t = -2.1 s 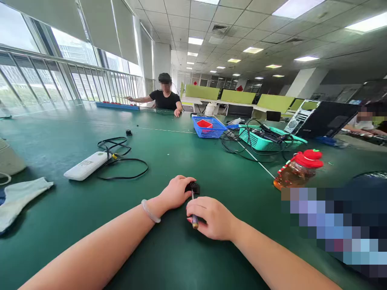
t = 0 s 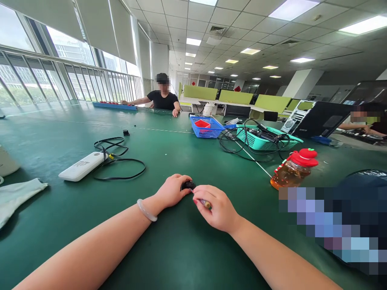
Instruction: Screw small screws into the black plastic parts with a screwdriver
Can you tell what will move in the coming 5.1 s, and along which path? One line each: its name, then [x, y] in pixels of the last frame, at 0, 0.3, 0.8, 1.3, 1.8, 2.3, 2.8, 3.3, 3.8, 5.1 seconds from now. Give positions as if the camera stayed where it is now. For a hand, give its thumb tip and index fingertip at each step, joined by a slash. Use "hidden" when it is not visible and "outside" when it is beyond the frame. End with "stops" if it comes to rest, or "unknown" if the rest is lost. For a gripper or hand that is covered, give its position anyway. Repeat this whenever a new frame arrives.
clear-handled screwdriver: [202, 201] [205, 190] [210, 181] [205, 193] [207, 185] [217, 182] [212, 182] [209, 184] [212, 182] [207, 187]
small black insert with metal contacts: hidden hidden hidden hidden [193, 179] [198, 190] [200, 192] stops
right hand: [197, 200]/[194, 202] [202, 188]/[200, 190] [213, 174]/[211, 176] [203, 194]/[197, 191] [204, 186]/[200, 185] [221, 176]/[216, 176] [212, 178]/[209, 178] [208, 179]/[206, 183] [211, 180]/[210, 175] [204, 189]/[202, 188]

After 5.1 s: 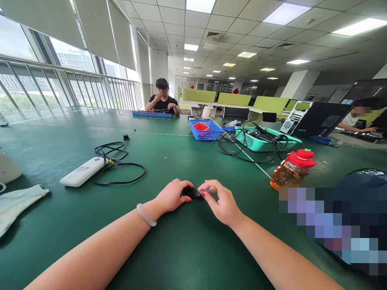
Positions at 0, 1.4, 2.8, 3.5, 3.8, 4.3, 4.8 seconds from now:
clear-handled screwdriver: [206, 190] [212, 191] [218, 185] [225, 189] stops
black plastic housing: [188, 193] [189, 192] [188, 191] [186, 205] [141, 222] [82, 228] [83, 225]
small black insert with metal contacts: [199, 195] [199, 195] [199, 195] [199, 208] [152, 225] [92, 229] [92, 229]
left hand: [191, 199]/[193, 189] [191, 199]/[193, 189] [192, 190]/[193, 183] [200, 212]/[201, 205] [151, 225]/[154, 220] [77, 217]/[82, 206] [70, 220]/[79, 206]
right hand: [203, 192]/[202, 191] [208, 191]/[206, 191] [223, 173]/[222, 174] stops

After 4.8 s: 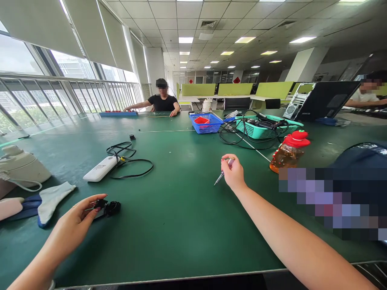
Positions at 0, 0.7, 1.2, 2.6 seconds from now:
left hand: [98, 205]/[102, 195] [111, 199]/[110, 196] [109, 211]/[107, 194] [113, 216]/[119, 204]

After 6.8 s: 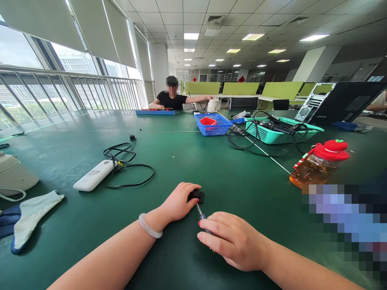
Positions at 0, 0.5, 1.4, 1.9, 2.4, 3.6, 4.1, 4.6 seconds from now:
clear-handled screwdriver: [204, 221] [207, 219] [206, 219] [202, 222] [204, 215] [203, 213] [204, 213] [207, 210]
right hand: [213, 240]/[199, 238] [217, 226]/[205, 229] [211, 226]/[204, 227] [204, 235]/[202, 236] [212, 227]/[203, 228] [214, 224]/[204, 228] [216, 223]/[205, 228] [219, 220]/[207, 224]

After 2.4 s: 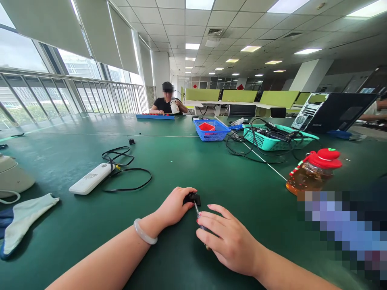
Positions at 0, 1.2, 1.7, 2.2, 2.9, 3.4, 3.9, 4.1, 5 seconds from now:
clear-handled screwdriver: [200, 221] [200, 219] [200, 218] [203, 216] [215, 198] [224, 191] [220, 195] [219, 197] [208, 209]
left hand: [190, 204]/[197, 192] [190, 203]/[196, 191] [191, 203]/[196, 190] [191, 203]/[196, 190] [191, 204]/[193, 184] [192, 205]/[195, 184] [193, 206]/[196, 191] [194, 207]/[198, 194] [194, 211]/[197, 194]
right hand: [208, 233]/[199, 234] [210, 231]/[199, 234] [212, 230]/[201, 234] [215, 226]/[203, 230] [220, 202]/[216, 203] [225, 189]/[225, 188] [223, 195]/[222, 195] [220, 195]/[220, 195] [210, 210]/[208, 211]

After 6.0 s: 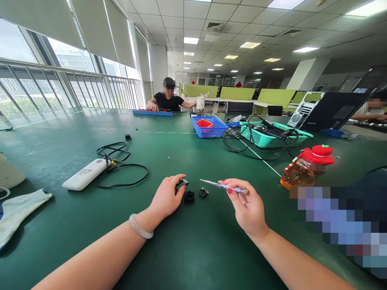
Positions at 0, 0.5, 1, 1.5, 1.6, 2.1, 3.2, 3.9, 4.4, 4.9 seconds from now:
clear-handled screwdriver: [225, 186] [225, 187] [224, 192] [225, 200] [219, 207] [199, 212] [198, 214] stops
black plastic housing: [189, 197] [189, 197] [189, 204] [191, 210] [191, 211] [170, 220] [79, 228] [78, 228] [80, 224] [82, 221]
small black insert with metal contacts: [204, 193] [204, 193] [198, 203] [197, 211] [198, 213] [178, 223] [87, 226] [87, 226] hidden hidden
left hand: [183, 188]/[186, 178] [182, 190]/[187, 187] [197, 213]/[203, 195] [202, 222]/[201, 208] [202, 222]/[201, 210] [177, 229]/[180, 219] [74, 221]/[84, 205] [73, 220]/[82, 206] [85, 224]/[95, 207] [86, 223]/[93, 206]
right hand: [229, 189]/[227, 187] [228, 184]/[227, 184] [230, 187]/[228, 187] [222, 197]/[222, 203] [214, 204]/[215, 210] [199, 208]/[201, 207] [200, 209]/[203, 210] stops

